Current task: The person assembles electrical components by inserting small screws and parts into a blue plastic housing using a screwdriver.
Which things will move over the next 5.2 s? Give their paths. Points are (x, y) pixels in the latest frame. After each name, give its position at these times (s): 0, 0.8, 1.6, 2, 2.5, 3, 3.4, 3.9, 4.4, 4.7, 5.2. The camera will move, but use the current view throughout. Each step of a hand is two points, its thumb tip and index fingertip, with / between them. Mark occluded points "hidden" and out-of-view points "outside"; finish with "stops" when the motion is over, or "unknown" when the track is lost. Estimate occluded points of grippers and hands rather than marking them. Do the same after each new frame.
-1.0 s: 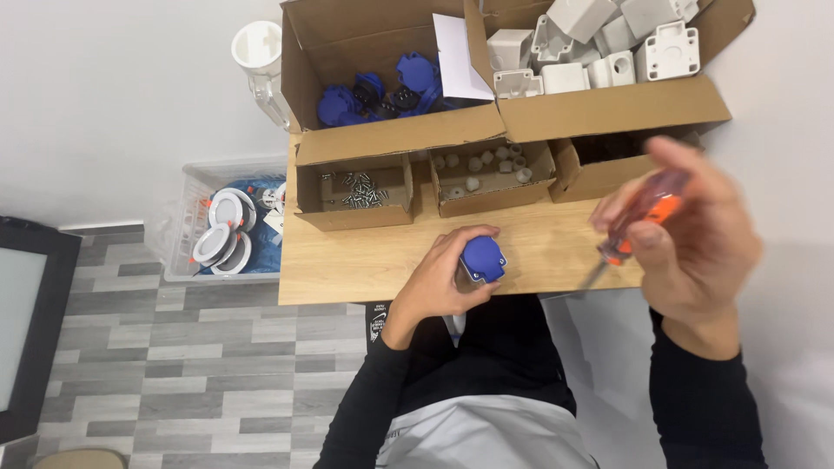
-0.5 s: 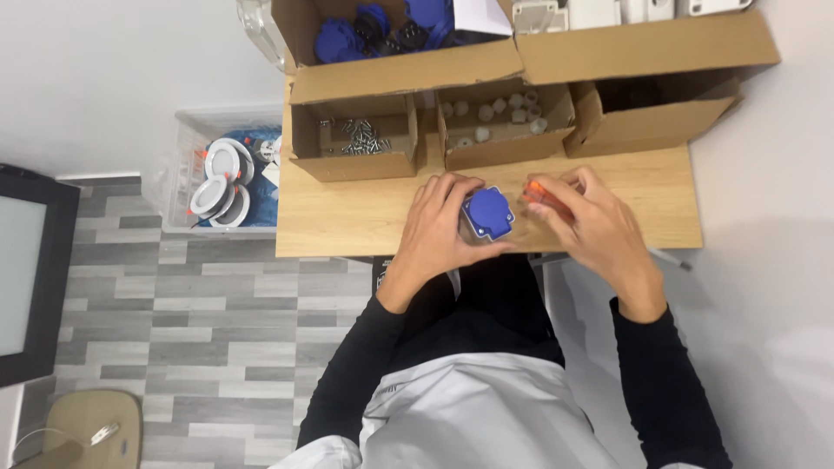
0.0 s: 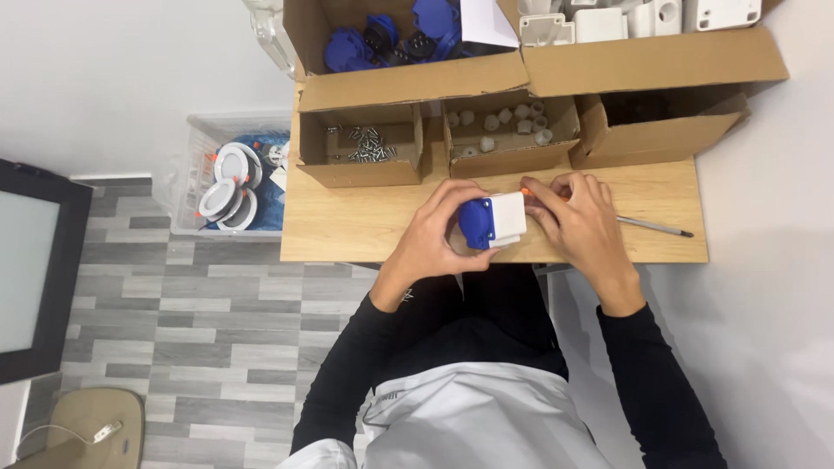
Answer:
assembled blue and white socket: (493, 221) (493, 221) (492, 215) (492, 215) (494, 207) (496, 205) (491, 208) (499, 208) (482, 225) (423, 227) (221, 152)
left hand: (498, 254)/(488, 193) (477, 226)/(494, 221) (492, 247)/(494, 196) (494, 242)/(487, 185) (495, 246)/(487, 180) (494, 234)/(488, 182) (487, 235)/(477, 174) (490, 236)/(491, 200) (489, 243)/(481, 200) (434, 247)/(412, 206) (231, 151)/(214, 140)
right hand: (528, 209)/(528, 184) (519, 223)/(511, 182) (512, 226)/(516, 178) (507, 242)/(514, 190) (517, 229)/(514, 183) (515, 222)/(521, 170) (505, 242)/(519, 182) (514, 220)/(518, 174) (504, 249)/(507, 210) (500, 253)/(499, 208) (481, 254)/(475, 240)

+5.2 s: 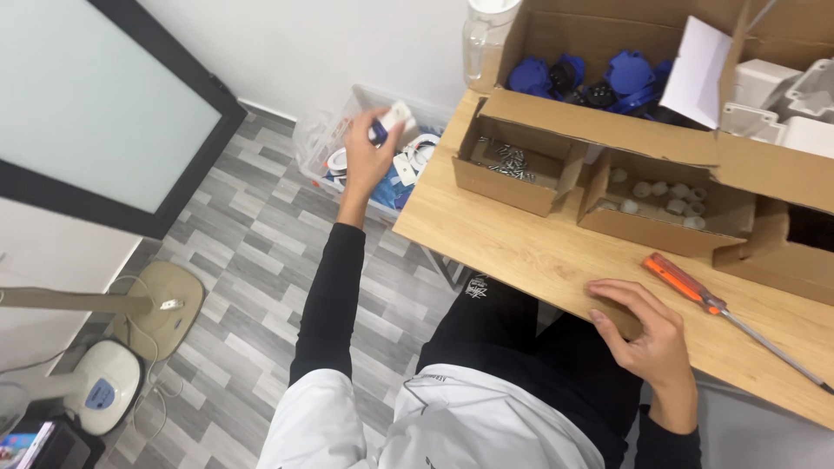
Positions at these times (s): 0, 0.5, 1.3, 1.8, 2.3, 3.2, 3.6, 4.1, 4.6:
blue socket housing with black insert: (629, 74) (629, 74) (629, 74) (625, 79) (658, 32) (606, 283) (604, 283) (607, 285) (611, 284)
left hand: (400, 126)/(391, 112) (424, 215)/(423, 205) (608, 64)/(618, 32) (621, 83)/(625, 45) (645, 53)/(662, 22) (599, 304)/(599, 308) (596, 307)/(602, 308) (603, 311)/(595, 307) (615, 327)/(608, 255)
right hand: (592, 308)/(592, 293) (595, 308)/(593, 293) (601, 308)/(601, 294) (609, 301)/(609, 293) (615, 300)/(614, 293) outside (824, 215)/outside outside outside

